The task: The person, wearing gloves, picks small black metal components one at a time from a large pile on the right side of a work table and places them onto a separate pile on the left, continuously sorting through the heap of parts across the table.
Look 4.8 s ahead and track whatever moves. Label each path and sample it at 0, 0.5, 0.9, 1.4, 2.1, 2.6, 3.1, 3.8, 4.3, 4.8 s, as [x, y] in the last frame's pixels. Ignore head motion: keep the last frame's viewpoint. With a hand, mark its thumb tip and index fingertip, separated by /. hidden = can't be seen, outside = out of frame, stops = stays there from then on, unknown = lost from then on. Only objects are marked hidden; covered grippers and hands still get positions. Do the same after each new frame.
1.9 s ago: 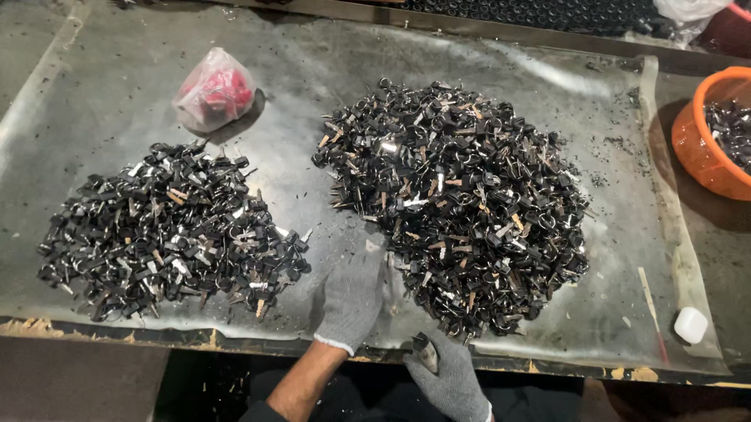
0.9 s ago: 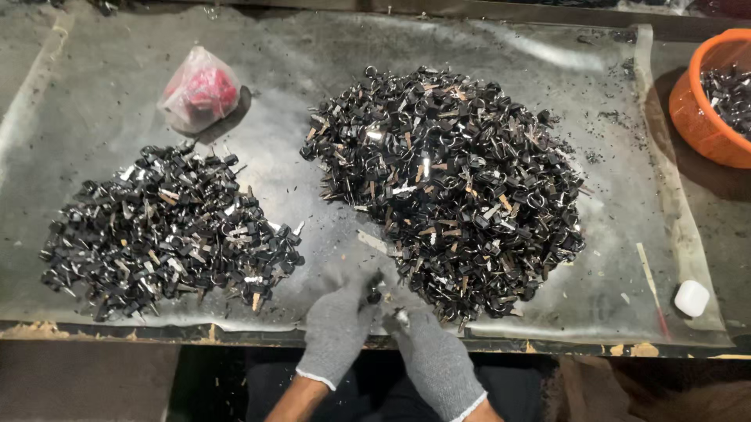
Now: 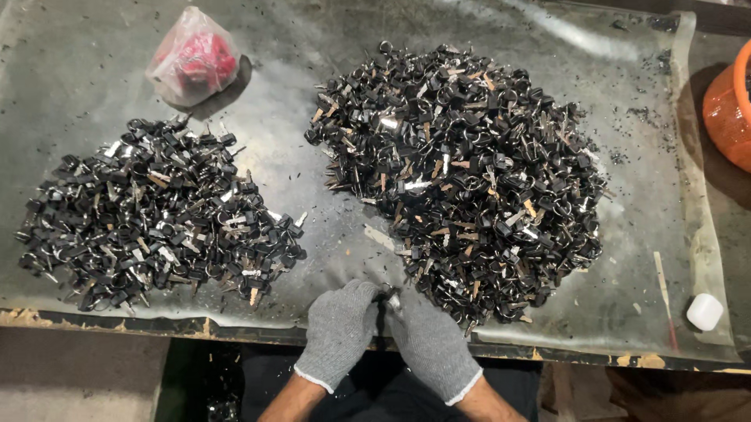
black-headed keys on a ring: [383, 294] [385, 291] [380, 291] [383, 280] [384, 276] [392, 288] [390, 285] [385, 283] [386, 283] [387, 272]
left hand: [374, 309]/[377, 293] [367, 303]/[374, 292] [363, 310]/[373, 291] [368, 304]/[372, 283] [368, 309]/[363, 271] [375, 322]/[375, 307] [378, 312]/[371, 312] [378, 298]/[368, 286] [366, 302]/[368, 292] [367, 306]/[379, 283]
right hand: [390, 317]/[402, 300] [404, 313]/[404, 306] [393, 312]/[396, 284] [396, 313]/[400, 294] [394, 301]/[405, 293] [401, 321]/[408, 316] [390, 314]/[398, 293] [393, 318]/[401, 290] [399, 306]/[402, 300] [401, 310]/[403, 291]

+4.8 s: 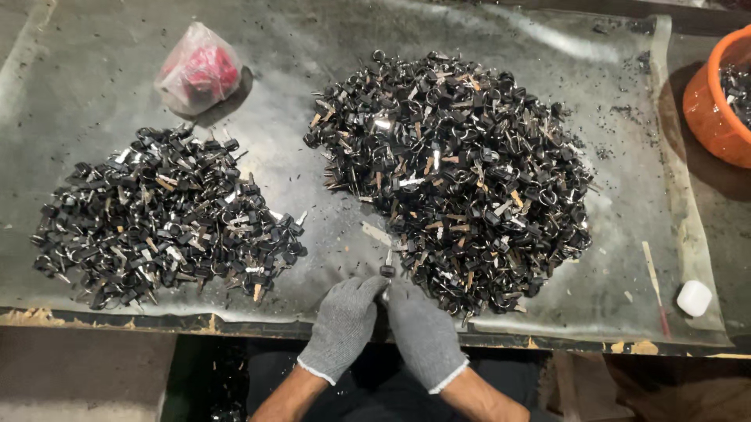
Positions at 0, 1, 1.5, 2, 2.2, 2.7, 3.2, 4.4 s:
small metal trimming blade: [386, 295] [390, 292] [388, 300] [399, 302] [392, 314] [391, 296] stops
black-headed keys on a ring: [387, 270] [385, 285] hidden hidden hidden hidden hidden hidden
black-headed keys on a ring: hidden hidden hidden [395, 280] [380, 282] [388, 285] stops
left hand: [368, 304]/[379, 281] [375, 303]/[368, 303] [403, 247]/[406, 239] [371, 291]/[378, 273] [370, 299]/[364, 273] [370, 299]/[372, 292] [372, 300]/[371, 294] [370, 295]/[374, 283]
right hand: [401, 307]/[403, 289] [396, 306]/[400, 302] [393, 321]/[406, 278] [399, 305]/[412, 298] [400, 327]/[409, 319] [390, 316]/[407, 308] [404, 310]/[403, 302] [397, 313]/[413, 307]

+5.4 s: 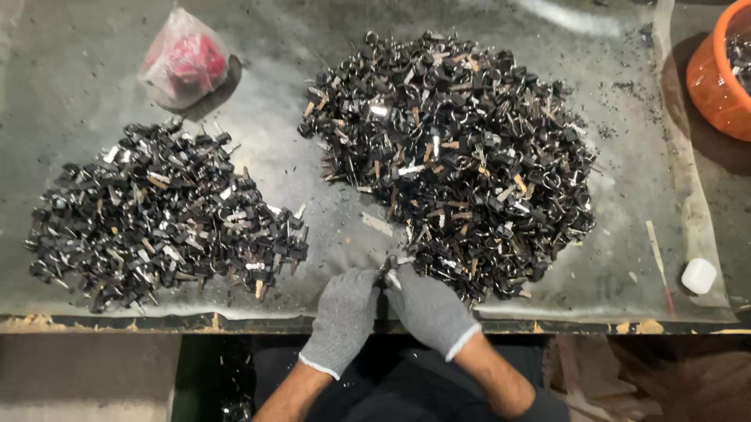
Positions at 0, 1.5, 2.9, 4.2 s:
left hand: [373, 292]/[375, 274] [383, 310]/[369, 316] [372, 295]/[378, 280] [376, 296]/[374, 295]
right hand: [393, 297]/[401, 263] [401, 300]/[408, 278] [399, 293]/[403, 252] [399, 296]/[404, 247]

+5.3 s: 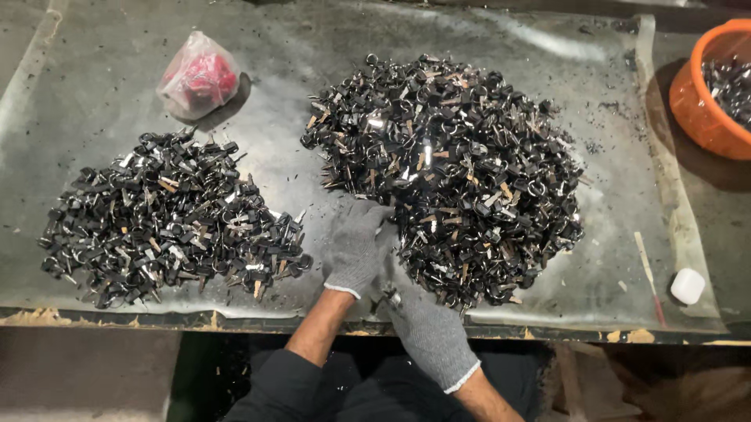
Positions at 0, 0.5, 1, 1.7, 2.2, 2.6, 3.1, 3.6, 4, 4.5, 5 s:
small metal trimming blade: [394, 299] [398, 298] [398, 299] [383, 288] [386, 288] [387, 296] [389, 293] [392, 293] [394, 297] [387, 314] [396, 302]
black-headed keys on a ring: hidden hidden [381, 260] [386, 269] [388, 274] [385, 271] [387, 275] [381, 288] [386, 278] hidden hidden
left hand: [392, 229]/[393, 212] [386, 246]/[386, 232] [380, 277]/[371, 253] [367, 292]/[370, 284] [367, 295]/[372, 285] [365, 290]/[368, 268] [369, 301]/[368, 290] [372, 303]/[371, 299] [374, 298]/[371, 301] [379, 291]/[391, 264] [376, 300]/[374, 284]
right hand: [391, 312]/[398, 262] [395, 313]/[400, 272] [394, 311]/[401, 263] [389, 291]/[397, 281] [388, 303]/[396, 291] [401, 306]/[401, 276] [396, 305]/[398, 278] [382, 314]/[392, 279] [408, 305]/[413, 266] [391, 335]/[402, 316] [397, 321]/[408, 305]

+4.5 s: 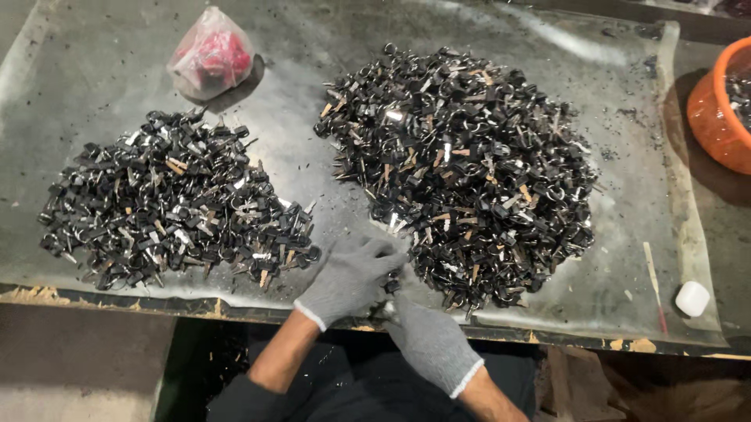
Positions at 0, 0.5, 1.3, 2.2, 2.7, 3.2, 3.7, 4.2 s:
small metal trimming blade: [388, 308] [398, 298] [388, 289] [393, 289] [395, 284] [396, 277] [386, 296] [394, 289]
black-headed keys on a ring: [392, 282] [391, 284] [390, 278] [392, 276] [386, 273] [385, 264] [388, 280] [319, 272]
left hand: [382, 286]/[396, 259] [379, 294]/[377, 278] [375, 291]/[376, 284] [371, 297]/[377, 283] [371, 294]/[374, 277] [368, 292]/[373, 269] [370, 300]/[370, 296] [338, 256]/[329, 259]
right hand: [391, 330]/[403, 311] [399, 316]/[410, 301] [398, 304]/[404, 299] [396, 302]/[409, 297] [390, 301]/[399, 276] [388, 290]/[400, 279] [392, 298]/[401, 299] [392, 302]/[403, 267]

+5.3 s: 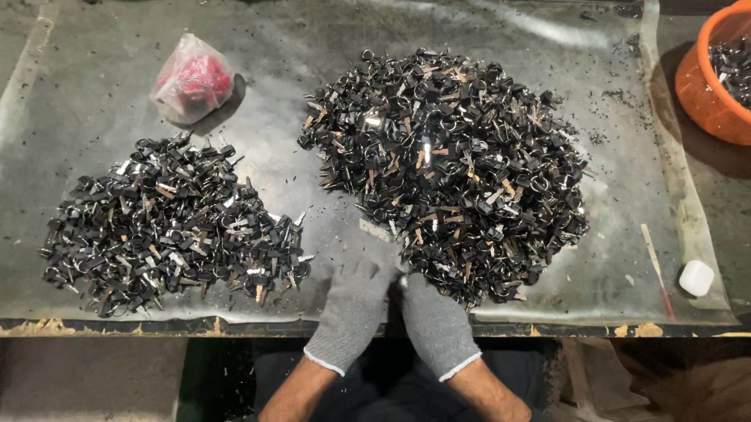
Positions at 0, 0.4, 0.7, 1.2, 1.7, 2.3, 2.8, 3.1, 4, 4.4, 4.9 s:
small metal trimming blade: [404, 281] [389, 290] [394, 289] [389, 294] [396, 294] [400, 296] [392, 302] [393, 298] [390, 282] stops
black-headed keys on a ring: hidden hidden hidden hidden hidden hidden [395, 269] [390, 270] [385, 268] [387, 269] [380, 259]
left hand: [381, 288]/[391, 265] [369, 291]/[370, 279] [367, 296]/[371, 284] [370, 295]/[374, 276] [372, 300]/[369, 289] [360, 294]/[341, 282] [384, 280]/[382, 257] [380, 287]/[380, 268] [368, 286]/[370, 281] [371, 287]/[368, 279] [371, 284]/[373, 275]
right hand: [409, 302]/[416, 291] [383, 308]/[393, 277] [390, 307]/[395, 282] [393, 302]/[399, 285] [403, 303]/[405, 267] [397, 311]/[402, 275] [394, 313]/[395, 287] [387, 310]/[391, 277] [390, 295]/[400, 283] [397, 293]/[400, 286] [386, 294]/[395, 243]

